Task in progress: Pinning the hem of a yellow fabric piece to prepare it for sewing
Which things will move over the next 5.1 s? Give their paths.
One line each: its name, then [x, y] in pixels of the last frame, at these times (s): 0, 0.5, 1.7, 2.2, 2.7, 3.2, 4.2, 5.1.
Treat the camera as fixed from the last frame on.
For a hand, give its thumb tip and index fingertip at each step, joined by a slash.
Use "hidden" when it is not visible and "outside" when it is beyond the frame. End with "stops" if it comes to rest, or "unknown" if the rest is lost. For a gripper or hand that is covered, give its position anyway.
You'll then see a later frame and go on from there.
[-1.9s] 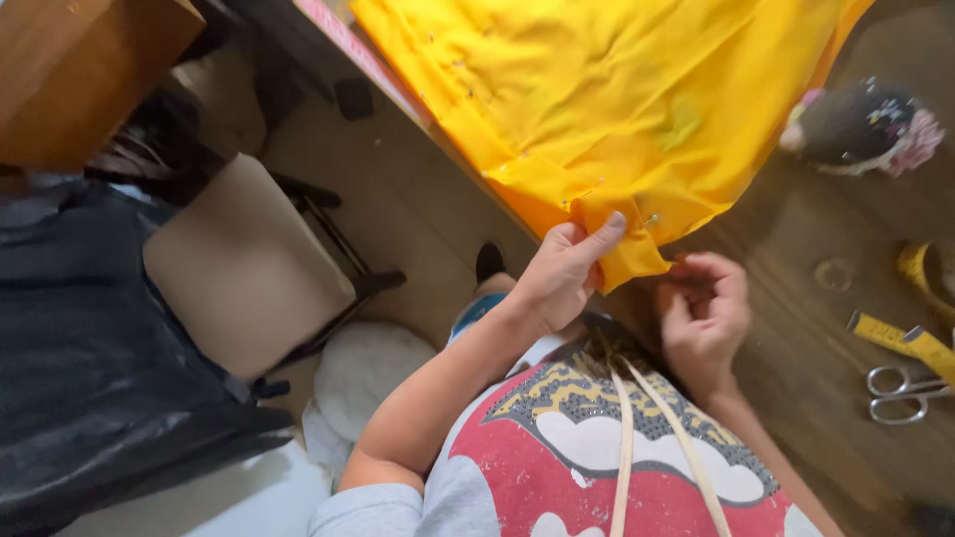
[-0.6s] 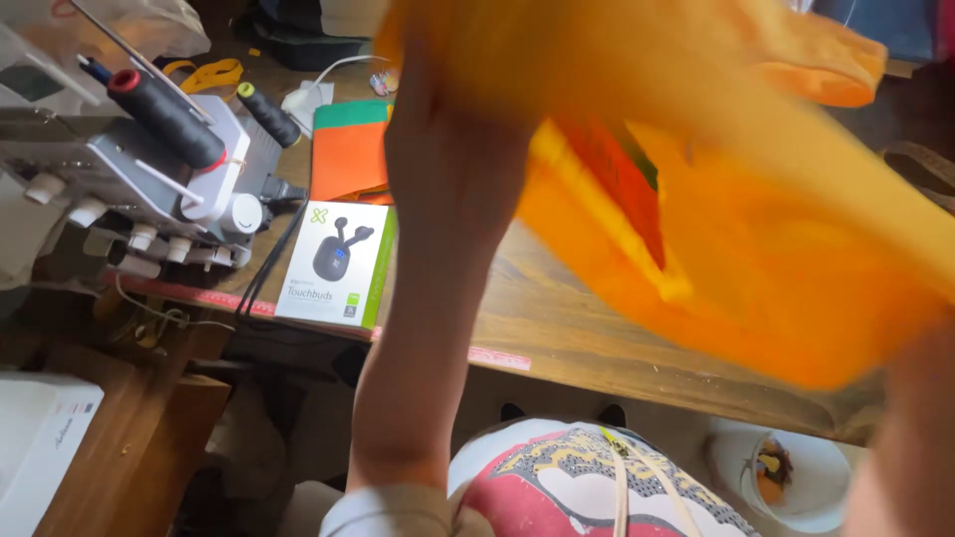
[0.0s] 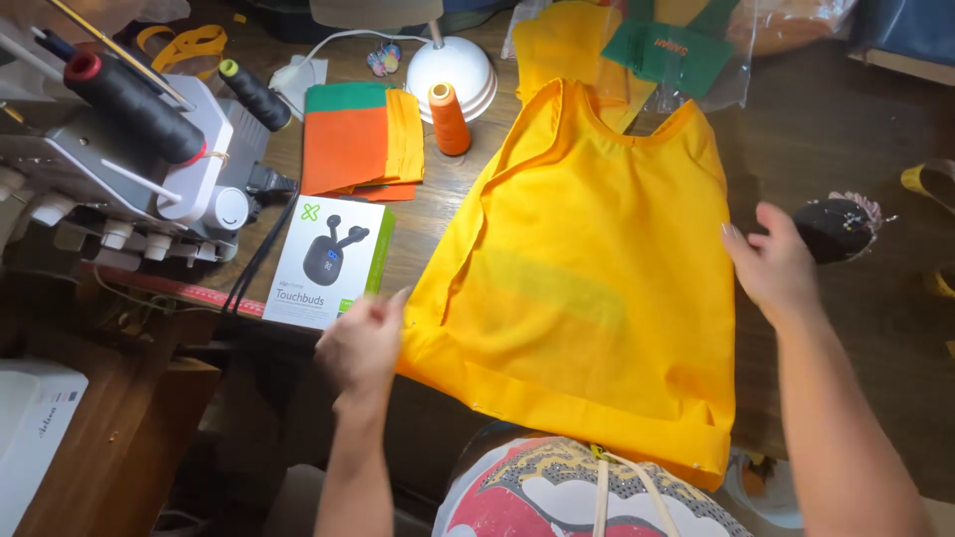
yellow fabric garment: [582, 283] [632, 194] [608, 245] [608, 245] [607, 244] [602, 246] stops
left hand: [410, 297]/[389, 315] [497, 197]/[482, 191] [580, 344]/[582, 315] [583, 332]/[572, 328] [586, 344]/[587, 316] [589, 348]/[585, 332] [584, 325]/[561, 327] [582, 320]/[560, 319]

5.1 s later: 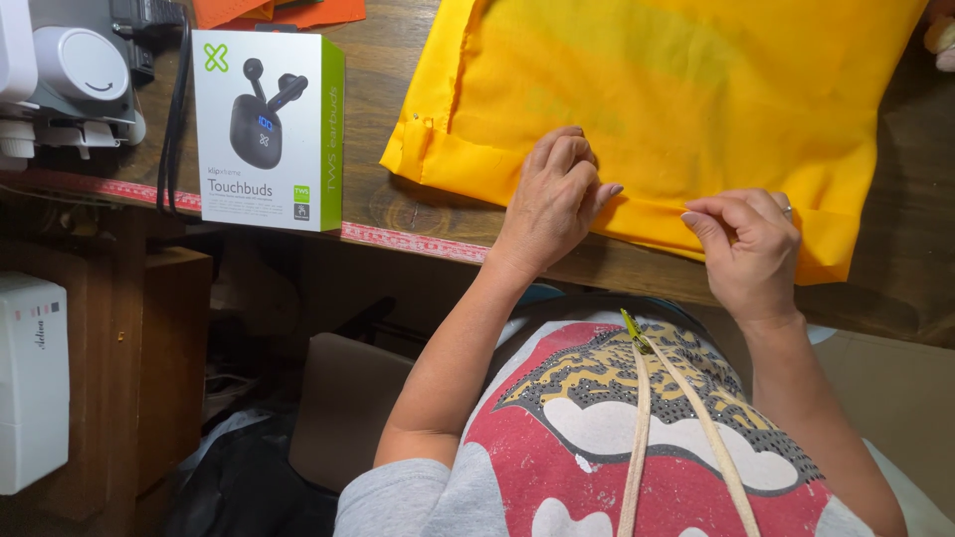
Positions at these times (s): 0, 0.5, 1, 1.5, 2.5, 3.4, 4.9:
yellow fabric garment: [657, 78] [656, 80] [654, 81] [650, 79] [667, 47] [673, 69] [682, 93]
left hand: [619, 184]/[589, 185] [642, 258]/[677, 221] [648, 293]/[672, 226] [647, 291]/[670, 229] [639, 293]/[677, 229] [651, 280]/[674, 226] [633, 196]/[614, 215]
right hand: [687, 211]/[692, 208] [680, 205]/[694, 213] [654, 197]/[683, 199] [652, 197]/[678, 195] [836, 119]/[863, 106] unknown

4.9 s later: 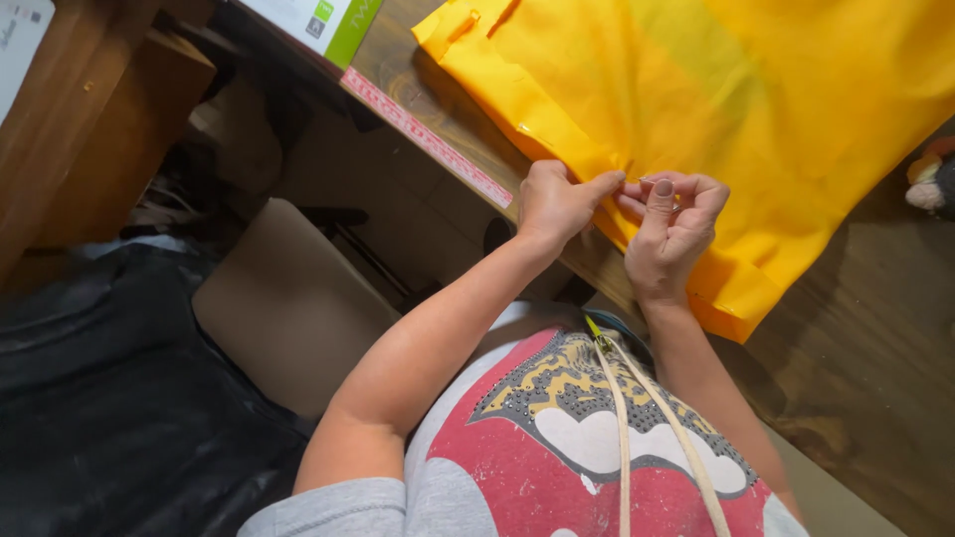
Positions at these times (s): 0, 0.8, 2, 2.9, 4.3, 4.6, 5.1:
yellow fabric garment: [701, 97] [709, 92] [705, 94] [672, 66] [675, 55] [675, 59] [678, 62]
left hand: [615, 177]/[591, 191] [617, 183]/[603, 187] [634, 181]/[621, 186] [446, 71]/[434, 72] [521, 89]/[506, 83] [507, 95]/[494, 87] [519, 100]/[489, 81]
right hand: [674, 178]/[674, 187] [662, 184]/[668, 197] [646, 166]/[647, 171] [603, 198]/[613, 176] [579, 162]/[584, 162] stops

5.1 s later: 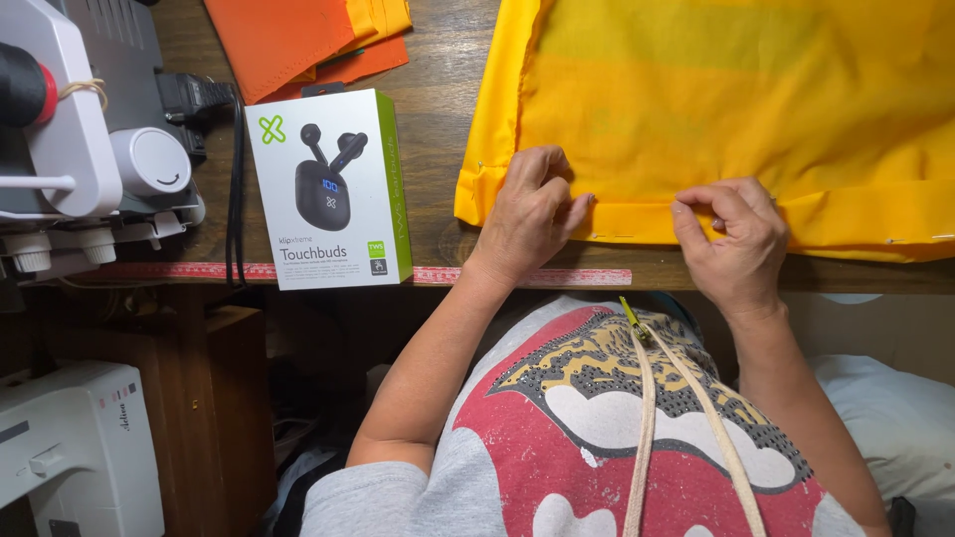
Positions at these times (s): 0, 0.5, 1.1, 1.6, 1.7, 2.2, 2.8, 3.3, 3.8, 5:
yellow fabric garment: [731, 67] [738, 70] [729, 68] [724, 64] [725, 67] [735, 54] [743, 18] [742, 40] [716, 67] [711, 71]
left hand: [593, 196]/[557, 201] [598, 199]/[560, 208] [595, 200]/[559, 211] [598, 198]/[562, 205] [599, 199]/[562, 206] [600, 202]/[572, 197] [601, 222]/[624, 192] [650, 240]/[628, 196] [652, 268]/[637, 210] [561, 234]/[541, 233]
right hand: [672, 204]/[684, 200] [714, 200]/[725, 197] [624, 198]/[714, 163] [624, 195]/[726, 157] [702, 198]/[763, 173] [707, 201]/[772, 174] outside unknown

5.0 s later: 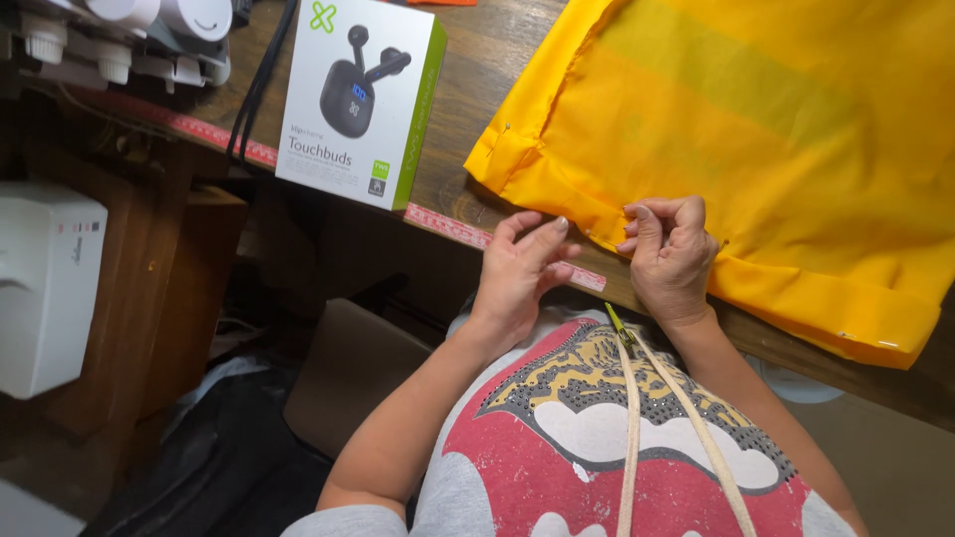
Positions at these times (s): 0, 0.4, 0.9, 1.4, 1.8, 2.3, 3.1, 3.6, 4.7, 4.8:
yellow fabric garment: [754, 119] [753, 126] [760, 128] [763, 125] [761, 122] [757, 119] [753, 125] hidden [775, 131] [773, 130]
sewing pin: [625, 213] [652, 234] [666, 248] [677, 243] [668, 230] [650, 229] [612, 207] stops
left hand: [563, 221]/[544, 218] [596, 230]/[565, 225] [613, 209]/[582, 232] [605, 203]/[584, 207] [614, 205]/[590, 211] [626, 201]/[603, 197] [490, 162]/[496, 152] [498, 217]/[499, 213] [585, 207]/[576, 200] [583, 207]/[569, 199]
right hand: [644, 201]/[645, 209] [644, 206]/[642, 215] [648, 209]/[645, 215] [650, 206]/[645, 214] [656, 198]/[654, 201] [650, 197]/[648, 193] [739, 264]/[804, 224] unknown

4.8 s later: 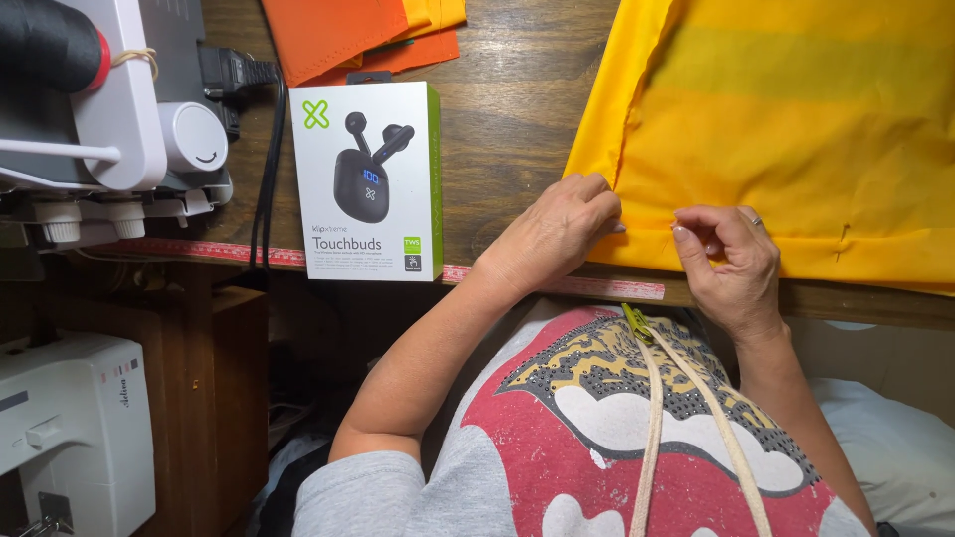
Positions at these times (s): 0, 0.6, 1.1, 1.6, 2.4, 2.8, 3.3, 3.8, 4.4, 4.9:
yellow fabric garment: [806, 101] [802, 109] [792, 115] [792, 121] [786, 123] stops
left hand: [622, 225]/[604, 220] [595, 216]/[599, 216] [635, 326]/[648, 247] [627, 248]/[610, 218] [594, 237]/[580, 217] [578, 233]/[570, 222] [580, 235]/[572, 230] [583, 232]/[580, 230] [584, 229]/[578, 224] [588, 245]/[591, 231]
right hand: [677, 225]/[683, 219] [693, 236]/[686, 228] [675, 232]/[674, 225] [663, 238]/[665, 227] [631, 250]/[619, 229] [645, 258]/[598, 229] [622, 258]/[595, 232] [623, 259]/[599, 233] [613, 264]/[601, 235] [596, 273]/[600, 233]

